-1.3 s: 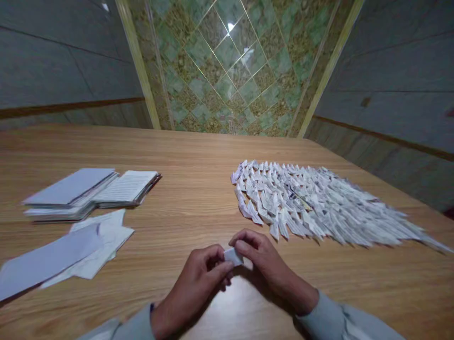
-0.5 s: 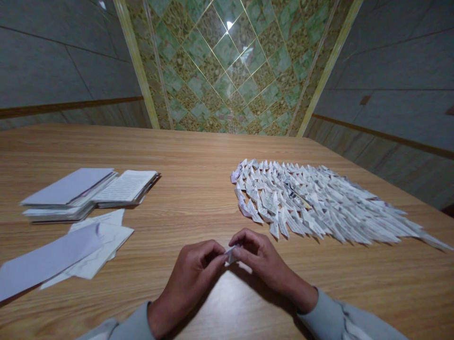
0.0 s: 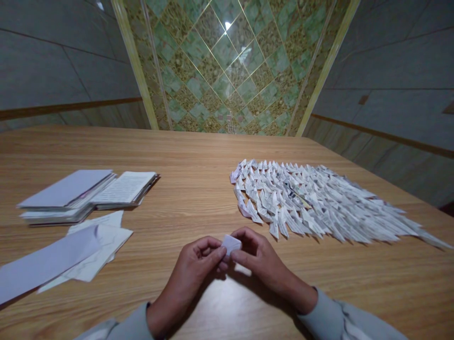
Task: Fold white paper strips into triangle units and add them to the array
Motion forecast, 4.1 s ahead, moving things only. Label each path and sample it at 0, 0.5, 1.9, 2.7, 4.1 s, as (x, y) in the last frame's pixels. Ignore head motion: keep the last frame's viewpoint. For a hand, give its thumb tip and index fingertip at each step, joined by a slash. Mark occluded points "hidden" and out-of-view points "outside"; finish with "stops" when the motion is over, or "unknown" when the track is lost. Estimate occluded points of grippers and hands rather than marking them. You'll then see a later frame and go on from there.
small folded paper boat: (231, 246) (230, 248) (231, 261) (233, 256) (224, 249)
left hand: (230, 248)/(229, 257) (234, 256)/(227, 269) (229, 249)/(225, 261) (226, 250)/(225, 260) (231, 254)/(219, 246)
right hand: (230, 253)/(230, 246) (234, 243)/(238, 253) (235, 248)/(240, 261) (238, 242)/(241, 256) (235, 252)/(237, 256)

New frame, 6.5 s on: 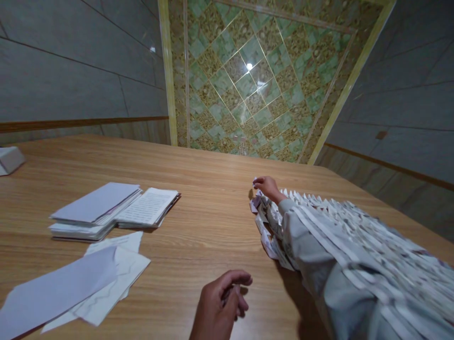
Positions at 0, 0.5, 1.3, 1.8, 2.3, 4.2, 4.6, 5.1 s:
small folded paper boat: (255, 181) hidden hidden (255, 192) stops
white paper strip: (98, 201) (98, 201) (98, 201) (98, 201) hidden (109, 197) (109, 197) (114, 191)
right hand: (250, 183)/(252, 180) (248, 189)/(250, 186) (239, 200)/(238, 200) (273, 323)/(258, 320) (262, 326)/(253, 336) (265, 331)/outside (265, 332)/outside (265, 327)/(255, 332)

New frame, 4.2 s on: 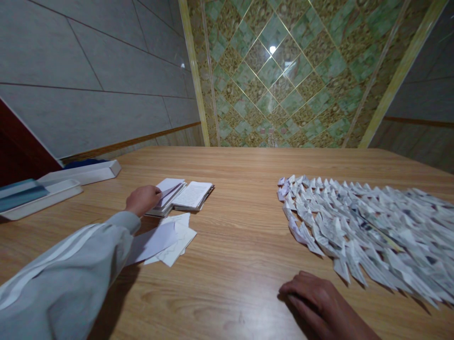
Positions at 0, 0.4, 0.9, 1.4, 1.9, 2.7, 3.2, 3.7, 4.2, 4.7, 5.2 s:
white paper strip: (167, 188) (167, 188) (170, 182) (271, 260) (280, 278) (280, 261) (282, 273) (280, 272) (278, 273) (277, 271) (278, 269)
left hand: (166, 195)/(163, 190) (161, 195)/(158, 191) (168, 187)/(164, 182) (271, 290)/(281, 295) (274, 307)/(284, 285) (262, 274)/(271, 255) (264, 285)/(272, 278) (268, 293)/(279, 283) (267, 317)/(287, 296) (268, 312)/(289, 300) (267, 338)/(289, 295)
right hand: (289, 295)/(280, 304) (289, 297)/(280, 304) (288, 292)/(279, 294) (292, 298)/(279, 287) (304, 289)/(297, 294) (293, 279)/(290, 265) (294, 278)/(294, 280) (290, 276)/(287, 278) stops

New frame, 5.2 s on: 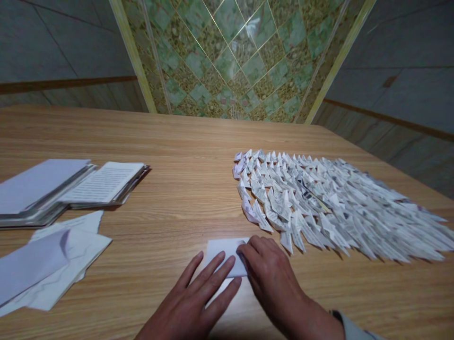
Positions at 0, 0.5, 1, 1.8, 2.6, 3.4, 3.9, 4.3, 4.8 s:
white paper strip: (228, 257) (226, 261) (227, 259) (229, 256) (231, 257) (227, 248) (232, 274) (226, 270) (221, 268)
left hand: (215, 326)/(237, 282) (212, 323)/(237, 282) (211, 322)/(235, 281) (215, 320)/(238, 278) (215, 271)/(224, 277) (206, 253)/(212, 251) (217, 274)/(224, 278) (217, 289)/(216, 299) (203, 288)/(206, 298)
right hand: (244, 260)/(239, 261) (241, 267)/(236, 266) (239, 259)/(234, 256) (238, 268)/(234, 266) (233, 270)/(238, 283) (249, 261)/(247, 256) (242, 277)/(238, 276) (237, 280)/(238, 286) (232, 262)/(236, 267)

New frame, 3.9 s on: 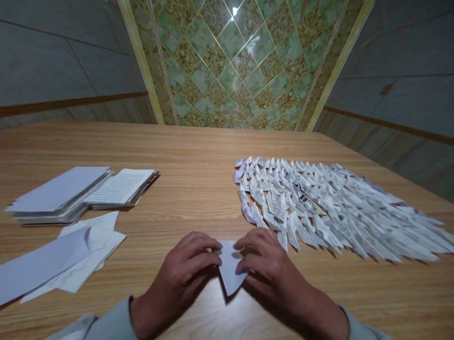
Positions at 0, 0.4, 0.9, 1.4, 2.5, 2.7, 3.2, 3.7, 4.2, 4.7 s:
white paper strip: (230, 265) (225, 265) (221, 263) (223, 259) (222, 256) (221, 258) (219, 251) (225, 259) (228, 265) (228, 267)
left hand: (216, 264)/(222, 268) (217, 281)/(216, 289) (205, 279)/(206, 288) (199, 280)/(218, 275) (201, 288)/(222, 275) (195, 293)/(215, 279) (200, 292)/(210, 268) (219, 280)/(229, 276) (207, 280)/(220, 276) (220, 279)/(218, 286)
right hand: (239, 270)/(235, 268) (235, 274)/(236, 279) (231, 259)/(235, 263) (231, 255)/(237, 260) (224, 278)/(221, 271) (231, 280)/(229, 269) (229, 275)/(231, 270) (238, 264)/(223, 247) (238, 265)/(235, 272) (247, 272)/(238, 285)

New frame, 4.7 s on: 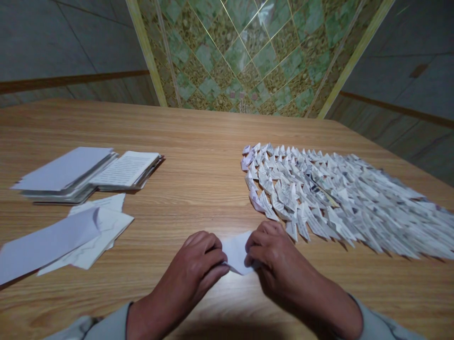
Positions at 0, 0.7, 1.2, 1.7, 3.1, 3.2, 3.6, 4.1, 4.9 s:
white paper strip: (236, 253) (236, 250) (237, 248) (240, 245) (238, 241) (237, 241) (236, 251) (238, 256) (235, 253)
left hand: (228, 264)/(226, 270) (232, 256)/(223, 256) (232, 255)/(220, 253) (233, 257)/(233, 260) (238, 260)/(237, 256) (235, 258)/(235, 255) (231, 276)/(235, 265) (224, 299)/(237, 279) (232, 312)/(242, 274)
right hand: (255, 258)/(246, 271) (238, 271)/(242, 268) (239, 269)/(240, 272) (240, 269)/(244, 275) (241, 260)/(244, 264) (239, 263)/(243, 263) (246, 263)/(245, 267) (249, 256)/(254, 262) (244, 252)/(248, 253)

